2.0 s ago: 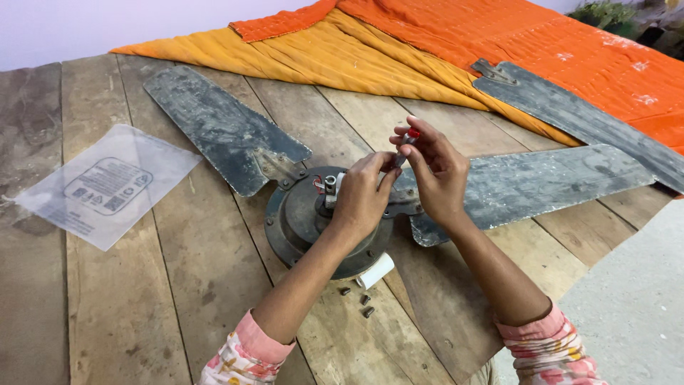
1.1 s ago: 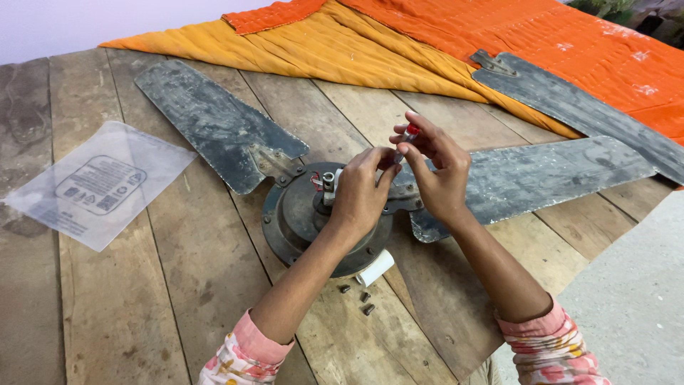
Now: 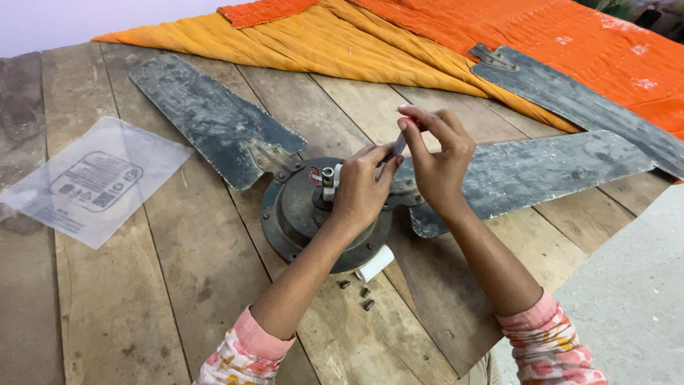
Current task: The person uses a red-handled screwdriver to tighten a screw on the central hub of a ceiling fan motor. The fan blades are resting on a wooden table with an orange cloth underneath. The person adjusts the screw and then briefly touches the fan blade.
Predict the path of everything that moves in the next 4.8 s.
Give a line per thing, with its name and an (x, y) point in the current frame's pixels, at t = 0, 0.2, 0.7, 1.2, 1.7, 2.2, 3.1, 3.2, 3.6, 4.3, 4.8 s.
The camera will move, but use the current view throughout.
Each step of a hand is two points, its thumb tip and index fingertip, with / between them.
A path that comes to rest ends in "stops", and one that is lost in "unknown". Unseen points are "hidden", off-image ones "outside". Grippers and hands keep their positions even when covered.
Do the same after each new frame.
left hand: (400, 157)/(398, 145) (392, 156)/(394, 145) (392, 158)/(393, 139) (399, 158)/(393, 152) (397, 157)/(394, 149) (402, 156)/(395, 152) (401, 155)/(393, 152) (401, 157)/(388, 156) (404, 155)/(389, 147) stops
right hand: (403, 122)/(405, 107) (409, 118)/(411, 100) (399, 123)/(405, 96) (394, 129)/(399, 108) (407, 123)/(398, 104) (400, 122)/(400, 104) (402, 124)/(396, 105) (394, 131)/(395, 107) (399, 126)/(400, 105) (405, 127)/(409, 106) (397, 135)/(410, 114)

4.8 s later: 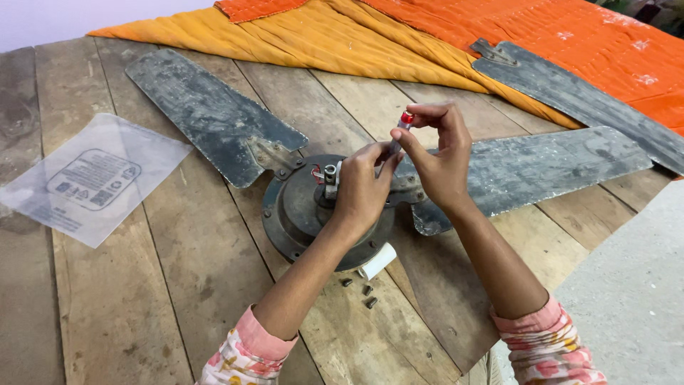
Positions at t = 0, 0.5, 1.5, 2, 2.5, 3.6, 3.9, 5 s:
left hand: (400, 153)/(395, 147) (404, 155)/(396, 144) (395, 150)/(399, 142) (394, 154)/(397, 152) (403, 156)/(397, 143) (399, 154)/(391, 152) (400, 151)/(391, 150) (398, 159)/(393, 129)
right hand: (397, 133)/(411, 112) (403, 126)/(408, 105) (407, 128)/(412, 110) (410, 127)/(405, 98) (396, 135)/(409, 115) (393, 142)/(388, 114) (387, 140)/(391, 110) (388, 139)/(399, 112)

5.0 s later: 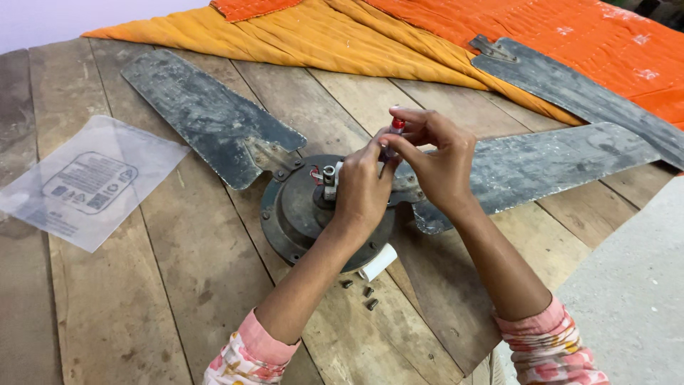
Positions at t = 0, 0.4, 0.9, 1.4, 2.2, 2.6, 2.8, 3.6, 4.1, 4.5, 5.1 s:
red-capped screwdriver: (390, 147) (398, 144) (409, 145) (400, 145) (399, 141) (397, 142) (398, 141) stops
left hand: (397, 157)/(392, 127) (402, 155)/(394, 148) (394, 158)/(401, 146) (390, 157)/(398, 145) (400, 157)/(398, 148) (394, 153)/(394, 140) (396, 153)/(393, 142) (398, 151)/(394, 137) (399, 150)/(394, 147) (398, 148)/(394, 142) (393, 145)/(393, 136)
right hand: (387, 137)/(398, 109) (391, 132)/(412, 115) (404, 123)/(436, 122) (408, 124)/(420, 105) (392, 122)/(427, 120) (399, 123)/(413, 105) (399, 123)/(412, 106) (396, 129)/(404, 96) (395, 130)/(405, 93) (394, 125)/(403, 97) (393, 126)/(400, 97)

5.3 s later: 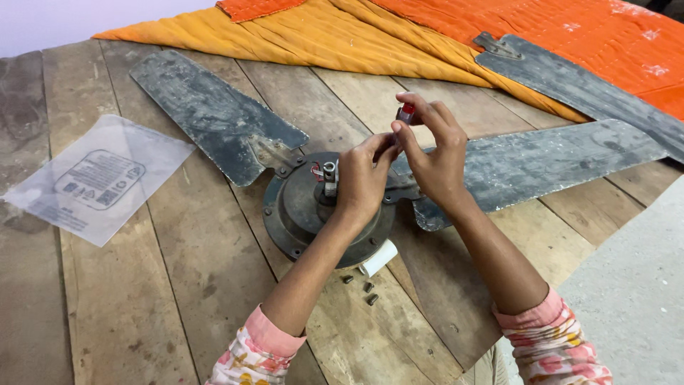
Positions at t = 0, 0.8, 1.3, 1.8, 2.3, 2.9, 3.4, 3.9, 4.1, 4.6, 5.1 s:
right hand: (396, 125)/(402, 95) (403, 117)/(407, 93) (401, 117)/(407, 94) (402, 122)/(408, 97) (407, 119)/(411, 96) (413, 118)/(418, 89) (413, 114)/(418, 93) (413, 116)/(416, 96) (423, 113)/(421, 92) (415, 116)/(419, 96) (405, 123)/(412, 98)

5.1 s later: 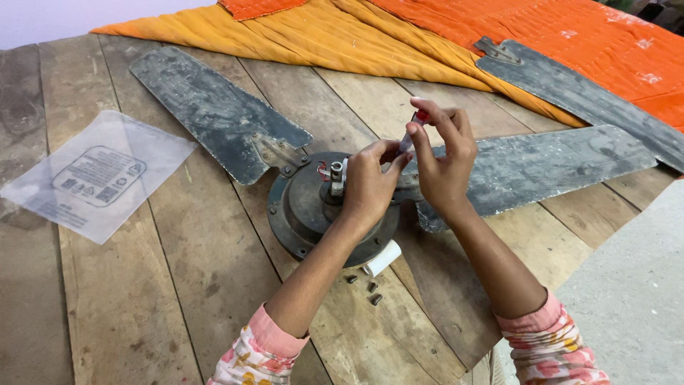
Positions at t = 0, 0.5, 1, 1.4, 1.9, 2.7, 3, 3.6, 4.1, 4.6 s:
right hand: (410, 124)/(417, 99) (423, 122)/(419, 101) (417, 122)/(422, 97) (412, 128)/(420, 108) (423, 122)/(422, 100) (417, 122)/(426, 102) (423, 120)/(425, 97) (421, 123)/(422, 110) (419, 124)/(422, 104) (411, 128)/(419, 117)

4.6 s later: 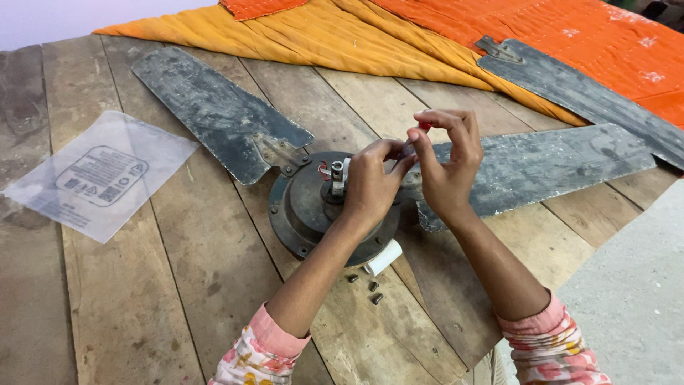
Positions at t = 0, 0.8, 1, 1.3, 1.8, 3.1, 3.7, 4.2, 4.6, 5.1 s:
left hand: (415, 157)/(407, 149) (412, 153)/(409, 143) (411, 153)/(405, 144) (416, 156)/(407, 146) (415, 156)/(404, 150) (413, 151)/(404, 147) (413, 150)/(407, 145) (411, 150)/(404, 146) (412, 152)/(406, 145) (415, 150)/(407, 135)
right hand: (412, 128)/(420, 116) (426, 120)/(428, 107) (422, 123)/(428, 104) (422, 121)/(430, 105) (415, 128)/(422, 107) (415, 128)/(421, 101) (411, 129)/(417, 103) (413, 131)/(419, 106) (420, 125)/(417, 105) (418, 131)/(418, 101)

